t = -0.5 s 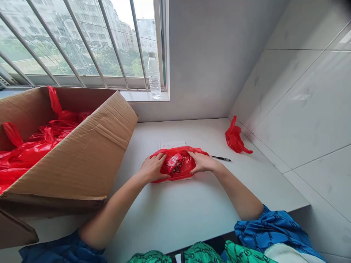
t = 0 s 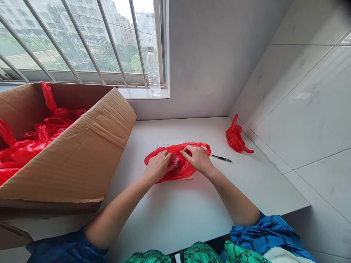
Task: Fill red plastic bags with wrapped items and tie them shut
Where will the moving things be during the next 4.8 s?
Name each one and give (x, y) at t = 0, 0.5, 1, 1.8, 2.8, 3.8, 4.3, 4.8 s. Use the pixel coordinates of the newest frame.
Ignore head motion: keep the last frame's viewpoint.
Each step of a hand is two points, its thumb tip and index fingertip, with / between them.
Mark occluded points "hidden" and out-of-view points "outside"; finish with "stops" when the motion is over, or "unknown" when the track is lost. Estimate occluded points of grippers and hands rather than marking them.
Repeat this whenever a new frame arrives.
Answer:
left hand: (177, 163)/(172, 160) (175, 159)/(176, 160) (173, 158)/(172, 168) (174, 159)/(170, 169) (171, 163)/(170, 158) (173, 156)/(173, 157) (170, 153)/(173, 149) unknown
right hand: (181, 153)/(183, 156) (180, 153)/(180, 157) (183, 151)/(185, 160) (182, 151)/(181, 158) (183, 156)/(180, 154) (177, 162)/(176, 159) (178, 160)/(177, 153) (179, 157)/(177, 158)

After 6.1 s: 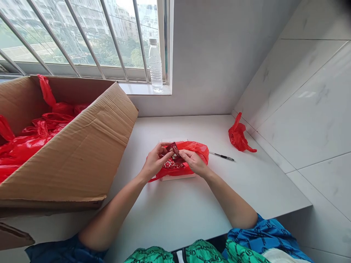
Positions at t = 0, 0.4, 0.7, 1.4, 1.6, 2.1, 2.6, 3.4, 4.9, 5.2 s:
dark red wrapped snack: (172, 150) (175, 159) hidden hidden hidden hidden hidden hidden hidden hidden
black wrapped candy: hidden hidden hidden (180, 155) (178, 154) (183, 153) (187, 152) stops
left hand: (173, 152)/(171, 144) (175, 159)/(176, 155) (175, 161)/(176, 157) (178, 159)/(178, 153) (178, 157)/(177, 156) (173, 160)/(175, 155) (167, 156)/(170, 153) (174, 153)/(173, 161) (172, 151)/(169, 159) (164, 146)/(165, 143)
right hand: (181, 152)/(173, 154) (193, 150)/(188, 146) (190, 151)/(190, 153) (185, 149)/(186, 152) (182, 152)/(182, 152) (184, 160)/(184, 159) (180, 165)/(181, 163) (181, 160)/(179, 160) (185, 152)/(185, 161) (187, 152)/(187, 160)

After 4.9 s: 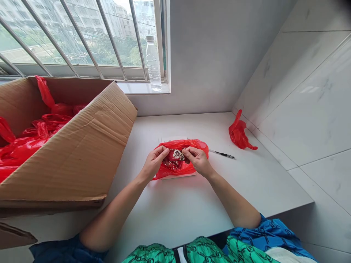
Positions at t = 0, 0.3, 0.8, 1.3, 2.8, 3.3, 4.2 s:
red plastic bag: (180, 162) (180, 162) (178, 159) (178, 145) (173, 158) (173, 159) (179, 159)
red candy with white patterned label: (176, 155) (179, 156) (184, 159) hidden hidden hidden hidden
left hand: (171, 150)/(168, 158) (163, 145)/(164, 142) (155, 173)/(149, 179) (139, 125)/(131, 114) (171, 135)/(169, 127) (172, 130)/(181, 134) (173, 153)/(171, 146)
right hand: (184, 151)/(185, 159) (186, 151)/(187, 159) (198, 153)/(201, 144) (219, 116)/(218, 121) (184, 123)/(176, 125) (179, 138)/(180, 139) (182, 162)/(182, 138)

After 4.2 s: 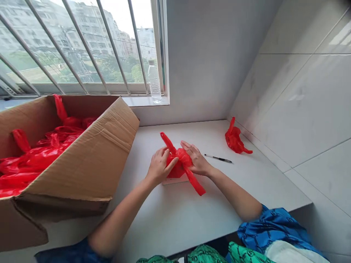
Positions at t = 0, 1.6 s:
red plastic bag: (179, 164) (174, 173)
left hand: (173, 158)/(172, 153) (172, 165)/(173, 161)
right hand: (182, 167)/(182, 144) (174, 171)/(172, 160)

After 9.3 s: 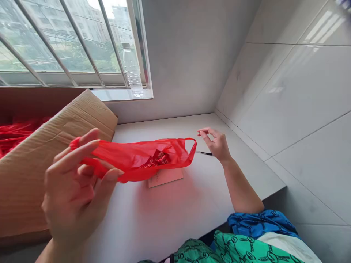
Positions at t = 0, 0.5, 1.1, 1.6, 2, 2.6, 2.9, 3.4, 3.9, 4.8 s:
black and clear pen: (203, 153) (207, 153) (180, 156) (184, 158) (182, 157) (181, 162) (181, 164) (184, 160) (180, 163) (192, 151)
black pen cap: hidden hidden (172, 169) (174, 167) (169, 166) (167, 170) (166, 172) (170, 170) (165, 174) (155, 174)
right hand: (201, 136)/(197, 136) (215, 156)/(212, 155) (174, 163)/(176, 162) (178, 162)/(179, 162) (175, 163)/(176, 161) (173, 168)/(174, 166) (171, 171)/(175, 167) (175, 167)/(178, 164) (172, 171)/(174, 168) (184, 153)/(186, 152)

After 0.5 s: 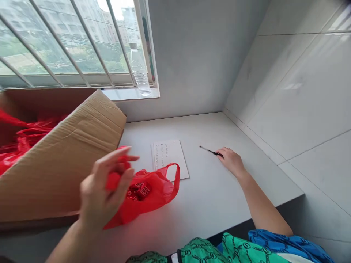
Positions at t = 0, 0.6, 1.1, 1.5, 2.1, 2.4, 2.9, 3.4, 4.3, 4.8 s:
black and clear pen: (212, 152) (181, 156) (185, 158) (183, 157) (180, 163) (177, 167) (180, 163) (176, 166) (191, 150) (183, 156)
black pen cap: hidden (176, 167) (178, 165) (173, 164) (171, 168) (170, 170) (174, 168) (168, 172) (159, 172) (160, 170)
right hand: (219, 155)/(216, 155) (178, 161)/(180, 160) (181, 161)/(183, 160) (178, 161)/(180, 160) (176, 166)/(178, 164) (175, 169)/(178, 165) (178, 166)/(182, 163) (175, 170)/(178, 167) (188, 151)/(189, 151) (179, 157)/(180, 158)

